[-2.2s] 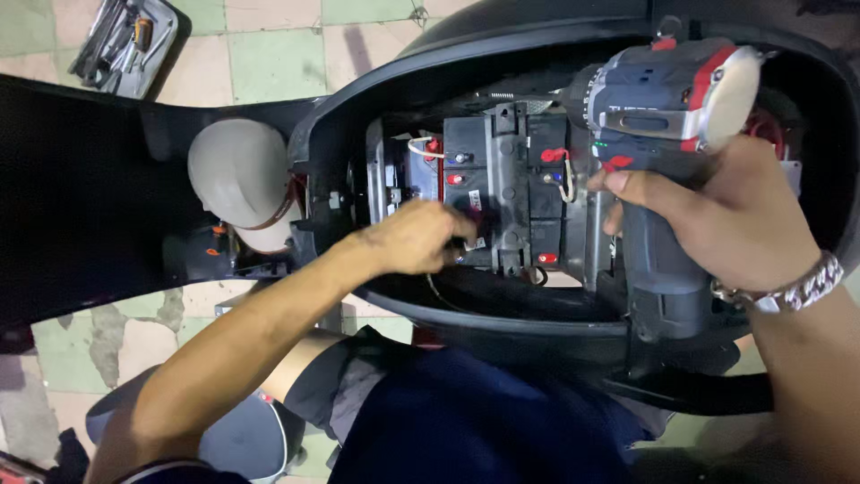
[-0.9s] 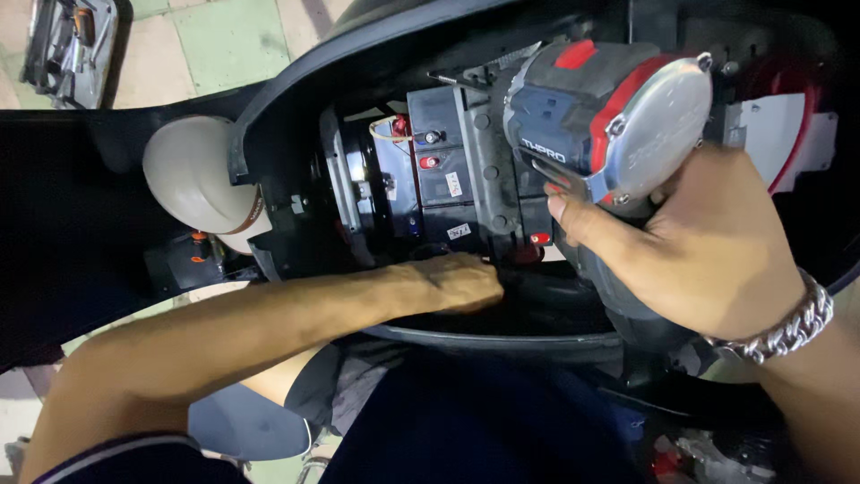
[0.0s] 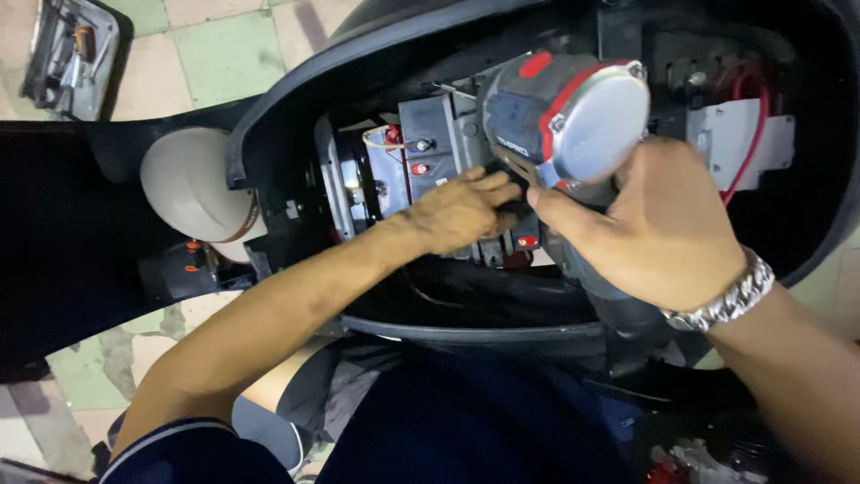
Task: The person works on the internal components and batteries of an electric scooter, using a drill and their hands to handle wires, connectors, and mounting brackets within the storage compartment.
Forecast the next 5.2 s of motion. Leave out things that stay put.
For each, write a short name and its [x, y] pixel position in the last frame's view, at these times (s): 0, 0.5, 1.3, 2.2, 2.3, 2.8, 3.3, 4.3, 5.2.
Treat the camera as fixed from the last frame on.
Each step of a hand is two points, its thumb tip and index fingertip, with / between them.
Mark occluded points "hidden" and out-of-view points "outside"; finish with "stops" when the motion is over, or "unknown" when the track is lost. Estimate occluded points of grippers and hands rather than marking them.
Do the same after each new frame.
gray and red cordless drill: [571, 155] [563, 149] [572, 142] [587, 142] [585, 140] [639, 132] [586, 207] [624, 213] [625, 225]
red power wire with terminal cap: [504, 245] [371, 225] [345, 226] [339, 194] stops
small terminal screw: hidden hidden hidden hidden hidden [253, 253] [216, 252] [231, 282] [302, 224]
left hand: [489, 235]/[515, 223] [371, 177]/[369, 179] [332, 183]/[331, 176] [483, 206]/[517, 210] [484, 204]/[519, 201] [250, 259]/[245, 256] [241, 248]/[229, 237] [223, 282]/[236, 277] [279, 219]/[312, 227]
right hand: [541, 200]/[569, 203] [539, 199]/[570, 184] [542, 197]/[566, 200] [544, 188]/[551, 164] [542, 188]/[547, 168] [593, 172]/[584, 185] [563, 257]/[562, 243] [590, 271]/[576, 238] [574, 285]/[560, 270]

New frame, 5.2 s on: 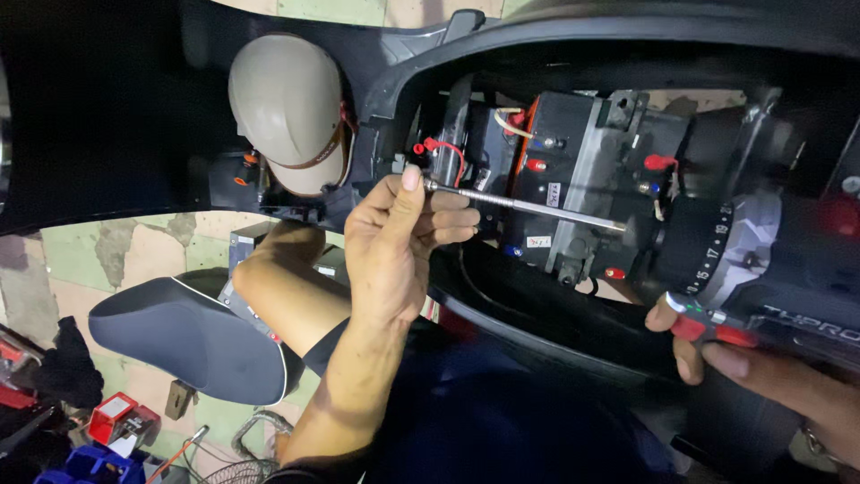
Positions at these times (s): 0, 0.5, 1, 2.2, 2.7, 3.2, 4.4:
gray and red cordless drill: [779, 296] [795, 252] [782, 270] [743, 247] [762, 248] [665, 245] [633, 196]
black power wire with ring terminal: hidden [461, 273] [443, 263] [464, 227] [462, 225] [473, 228] [470, 230]
small terminal screw: [426, 184] [478, 73] [465, 104] hidden hidden [523, 222] hidden
left hand: [404, 172]/[434, 191] [487, 231]/[480, 215] [437, 254]/[431, 247] [471, 225]/[465, 204] [473, 200]/[470, 190] [494, 221]/[470, 205] [483, 182]/[490, 160]
right hand: [696, 338]/[668, 313] [717, 288]/[691, 274] [706, 314]/[667, 299] [686, 301]/[702, 319] [700, 298]/[708, 317] [648, 304]/[668, 325] [630, 252]/[701, 262]

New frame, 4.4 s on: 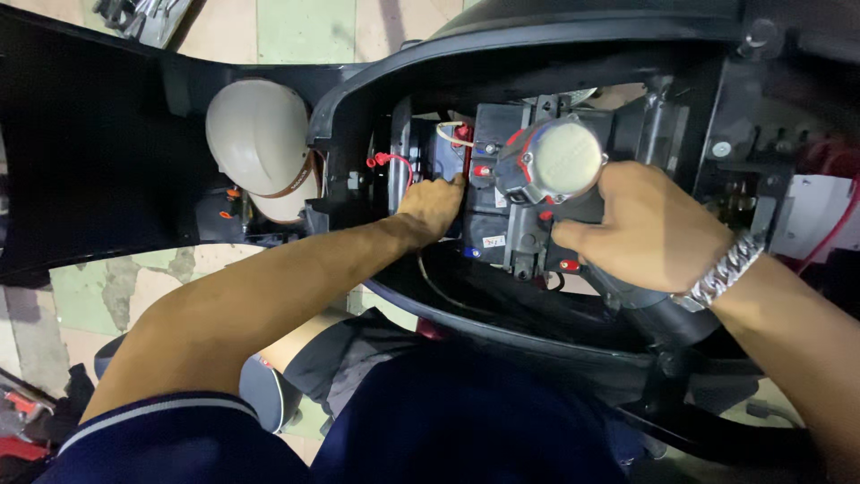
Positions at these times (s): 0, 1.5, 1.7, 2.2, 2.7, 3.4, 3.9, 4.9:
gray and red cordless drill: [554, 181] [564, 152] [566, 149] [566, 144] [578, 130] [582, 130] [551, 157] [519, 184]
black power wire with ring terminal: [437, 242] [428, 220] [431, 215] [437, 218] [437, 218] [437, 218] [437, 218] [433, 231]
small terminal screw: hidden hidden hidden hidden [466, 150] [472, 153] [469, 184] hidden
left hand: [447, 198]/[452, 178] [453, 194]/[453, 181] [453, 188]/[457, 178] [453, 175]/[455, 163] [458, 158]/[457, 147] [461, 161]/[467, 147] [448, 187]/[466, 165] [439, 212]/[436, 201]
right hand: [558, 231]/[622, 234] [557, 205]/[592, 222] [555, 204]/[589, 218] [558, 200]/[592, 214] [568, 190]/[585, 198] [571, 187]/[603, 197] [558, 211]/[602, 220] [524, 233]/[549, 221]

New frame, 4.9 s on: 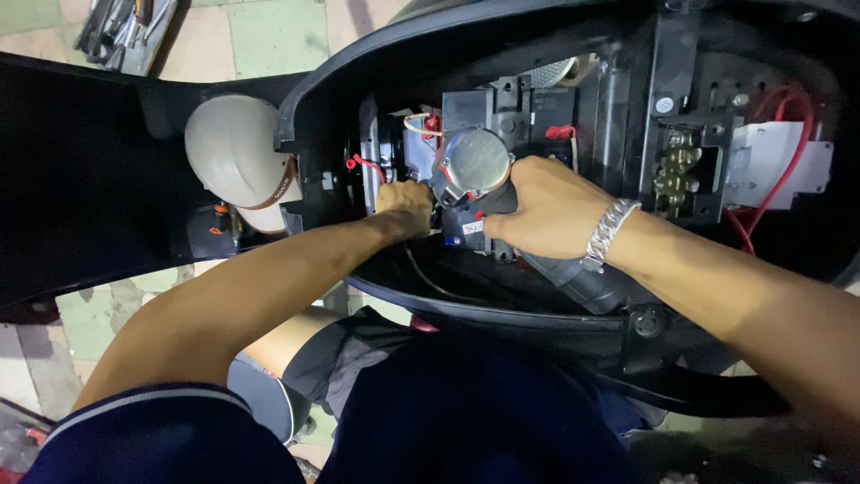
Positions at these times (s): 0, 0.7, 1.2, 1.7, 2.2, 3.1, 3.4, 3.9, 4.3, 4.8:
gray and red cordless drill: [480, 179] [475, 181] [463, 187] [445, 198] [441, 200] [418, 210] [413, 214] [681, 261] [592, 298] [620, 283]
left hand: [422, 215]/[418, 204] [422, 218]/[417, 202] [421, 216]/[418, 204] [430, 213]/[426, 198] [422, 228]/[417, 223] [423, 233]/[420, 229] [423, 228]/[420, 223] [281, 214]/[288, 204] [356, 214]/[353, 212] [337, 215]/[321, 205]
right hand: [489, 226]/[515, 211] [483, 226]/[502, 210] [476, 230]/[496, 213] [469, 236]/[488, 216] [465, 240]/[478, 215] [449, 243]/[469, 218] [451, 243]/[468, 217] [606, 302]/[607, 275] [546, 315]/[551, 290] [568, 313]/[557, 289]

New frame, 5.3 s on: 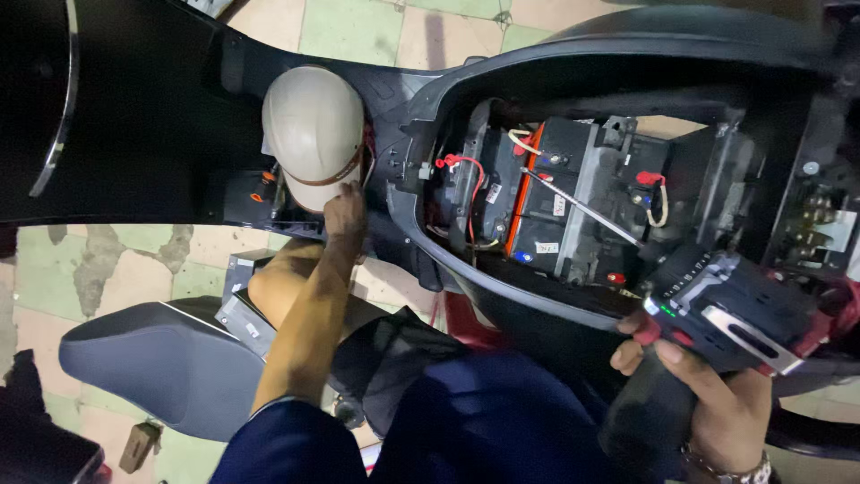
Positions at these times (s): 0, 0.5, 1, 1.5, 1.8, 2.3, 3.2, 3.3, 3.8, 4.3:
gray and red cordless drill: [722, 323] [715, 319] [719, 330] [717, 337] [720, 344] [839, 334] [658, 141] [654, 142] [650, 139] [599, 132]
white jumper cable with red and dark end caps: [371, 167] [333, 250] [354, 345] outside outside [529, 232] [522, 160] stops
left hand: [355, 195]/[353, 190] [307, 216]/[295, 213] [299, 184]/[283, 157] [513, 378]/[501, 349] [578, 423]/[599, 382] [527, 149]/[535, 161] [527, 154]/[517, 164] [527, 156]/[516, 169] [523, 158]/[516, 160] [522, 161]/[513, 164]
right hand: [669, 344]/[657, 316] [659, 343]/[645, 322] [668, 355]/[657, 319] [637, 355]/[644, 329] [636, 365]/[655, 335] [746, 367]/[739, 330] [629, 195]/[643, 174] [628, 193]/[648, 175] [626, 192]/[647, 173] [615, 193]/[649, 174]

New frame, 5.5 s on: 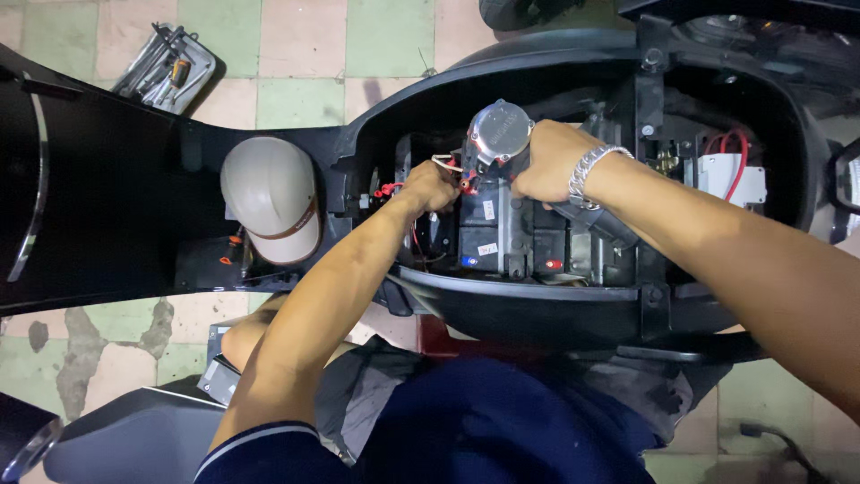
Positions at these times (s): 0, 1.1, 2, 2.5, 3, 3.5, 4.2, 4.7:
gray and red cordless drill: [501, 145] [537, 143] [673, 224] [637, 209] [621, 205] [654, 196] [543, 165] [514, 169]
white jumper cable with red and dark end caps: [457, 192] [463, 183] [434, 171] [426, 175] [428, 173] [446, 182] [467, 197] [460, 200]
left hand: [458, 190]/[453, 199] [477, 197]/[466, 189] [448, 174]/[454, 175] [443, 168]/[448, 168] [444, 176]/[447, 168] [442, 196]/[441, 189] [465, 203]/[464, 193] [466, 204]/[464, 195]
right hand: [516, 194]/[538, 189] [541, 195]/[556, 190] [630, 269]/[623, 254] [593, 250]/[588, 242] [581, 244]/[572, 238] [610, 236]/[604, 233] [537, 212]/[560, 212] [525, 210]/[548, 208]

